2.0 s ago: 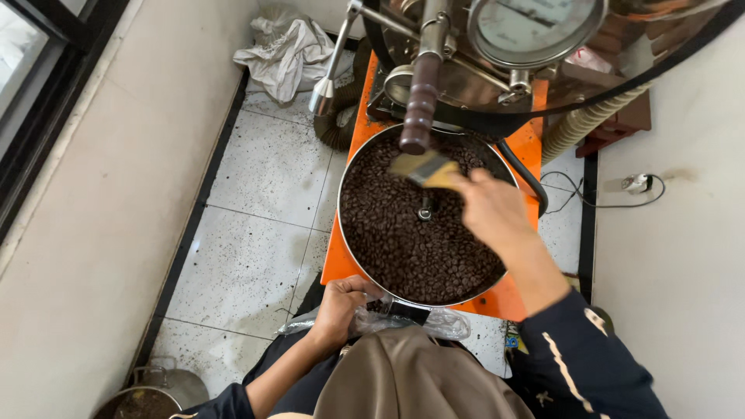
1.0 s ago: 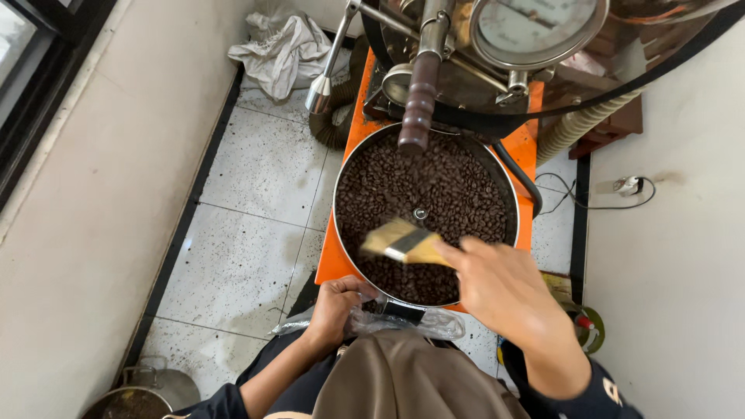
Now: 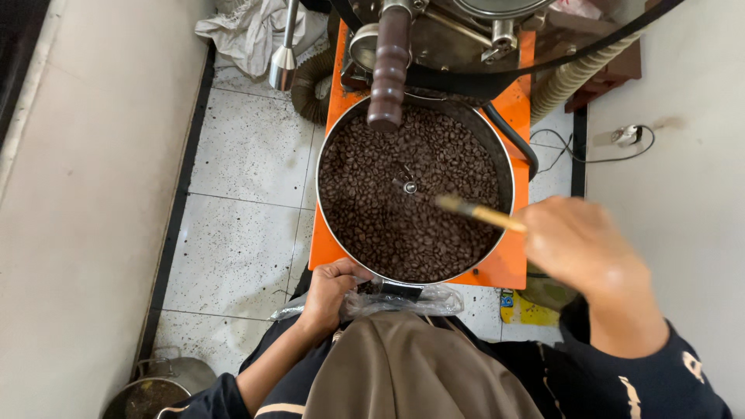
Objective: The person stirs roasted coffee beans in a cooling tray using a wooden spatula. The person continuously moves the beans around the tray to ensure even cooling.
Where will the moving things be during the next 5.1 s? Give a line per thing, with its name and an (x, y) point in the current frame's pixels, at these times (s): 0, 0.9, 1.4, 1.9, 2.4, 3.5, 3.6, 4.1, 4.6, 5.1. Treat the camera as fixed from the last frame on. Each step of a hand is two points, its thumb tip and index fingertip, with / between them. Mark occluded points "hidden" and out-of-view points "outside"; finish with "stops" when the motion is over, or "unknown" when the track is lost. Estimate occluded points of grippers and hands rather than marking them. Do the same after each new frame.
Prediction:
wooden-handled paintbrush: (477, 212) (441, 148) (451, 224) (426, 235) (405, 156) (451, 209) (466, 204) (414, 208) (438, 211) (428, 141)
right hand: (543, 228)/(539, 247) (478, 163)/(465, 160) (512, 243)/(497, 247) (492, 239)/(453, 229) (454, 183)/(444, 182) (511, 230)/(491, 211) (534, 235)/(502, 210) (475, 229)/(453, 202) (487, 204)/(457, 206) (475, 156)/(438, 125)

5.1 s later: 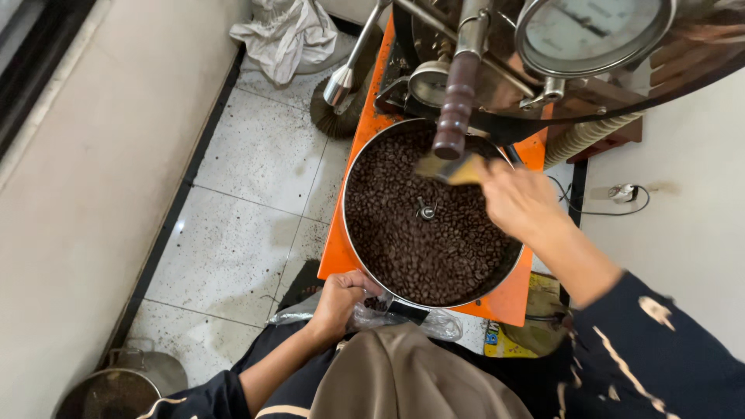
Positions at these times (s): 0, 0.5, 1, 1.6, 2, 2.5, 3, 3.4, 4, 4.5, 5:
wooden-handled paintbrush: (455, 170) (493, 226) (485, 236) (414, 245) (445, 167) (489, 243) (462, 257) (435, 255) (452, 175) (464, 250) (449, 267)
right hand: (499, 190)/(467, 156) (555, 261)/(549, 272) (546, 268)/(523, 255) (489, 240)/(441, 227) (494, 189)/(463, 161) (549, 250)/(524, 233) (530, 273)/(491, 257) (509, 277)/(461, 252) (482, 205)/(465, 176) (538, 265)/(519, 270) (530, 283)/(478, 263)

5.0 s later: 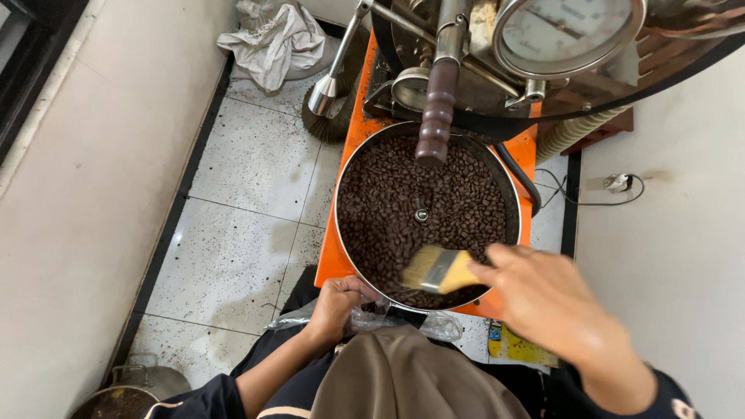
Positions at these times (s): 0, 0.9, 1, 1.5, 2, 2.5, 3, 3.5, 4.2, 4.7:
wooden-handled paintbrush: (442, 270) (406, 233) (422, 247) (457, 199) (496, 216) (476, 272) (412, 241) (402, 233) (467, 210) (473, 265)
right hand: (523, 283)/(470, 265) (457, 264)/(431, 234) (486, 264)/(441, 244) (485, 231)/(479, 204) (536, 230)/(506, 222) (559, 274)/(502, 268) (460, 268)/(444, 245) (450, 268)/(425, 241) (501, 237)/(501, 240) (544, 290)/(497, 272)

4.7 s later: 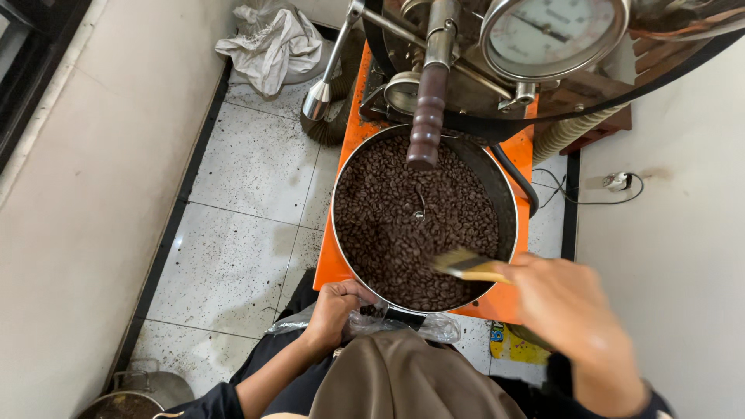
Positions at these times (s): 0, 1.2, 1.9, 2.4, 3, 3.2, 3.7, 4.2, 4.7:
wooden-handled paintbrush: (470, 267) (411, 182) (476, 234) (443, 245) (438, 224) (401, 204) (429, 178) (442, 256) (433, 266)
right hand: (541, 290)/(495, 273) (476, 204)/(443, 186) (536, 269)/(508, 247) (503, 268)/(481, 257) (512, 244)/(479, 224) (462, 236)/(432, 210) (489, 210)/(461, 187) (484, 285)/(479, 273) (483, 277)/(468, 275)

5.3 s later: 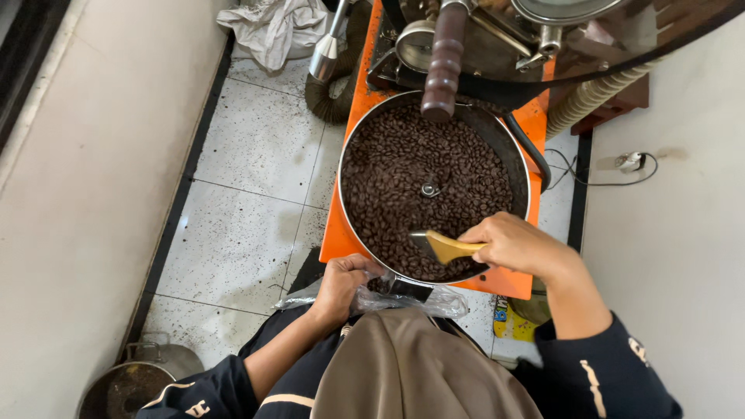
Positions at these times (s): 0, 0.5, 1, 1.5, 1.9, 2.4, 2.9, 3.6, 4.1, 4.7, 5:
wooden-handled paintbrush: (440, 246) (397, 192) (491, 163) (451, 234) (405, 198) (405, 161) (471, 218) (454, 231) (417, 207) (439, 223) (468, 144)
right hand: (476, 250)/(464, 249) (457, 209)/(417, 188) (546, 188)/(518, 178) (522, 264)/(491, 238) (454, 233)/(434, 202) (456, 188)/(424, 161) (517, 253)/(503, 234) (503, 266)/(483, 239) (454, 244)/(442, 219) (498, 245)/(460, 213) (511, 180)/(493, 148)

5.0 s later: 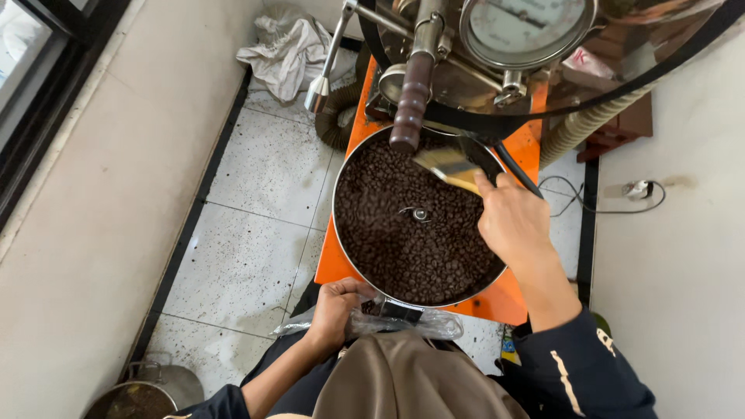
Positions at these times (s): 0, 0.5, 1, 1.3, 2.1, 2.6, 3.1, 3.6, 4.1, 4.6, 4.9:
wooden-handled paintbrush: (454, 171) (448, 249) (428, 264) (439, 238) (422, 266) (392, 216) (431, 193) (462, 231) (452, 262) (454, 275) (425, 256)
right hand: (496, 205)/(479, 174) (510, 281)/(491, 265) (463, 278)/(456, 285) (477, 264)/(459, 254) (464, 272)/(452, 270) (446, 248)/(415, 223) (496, 222)/(460, 199) (498, 253)/(499, 254) (526, 299)/(488, 295) (510, 294)/(500, 302) (472, 282)/(458, 267)

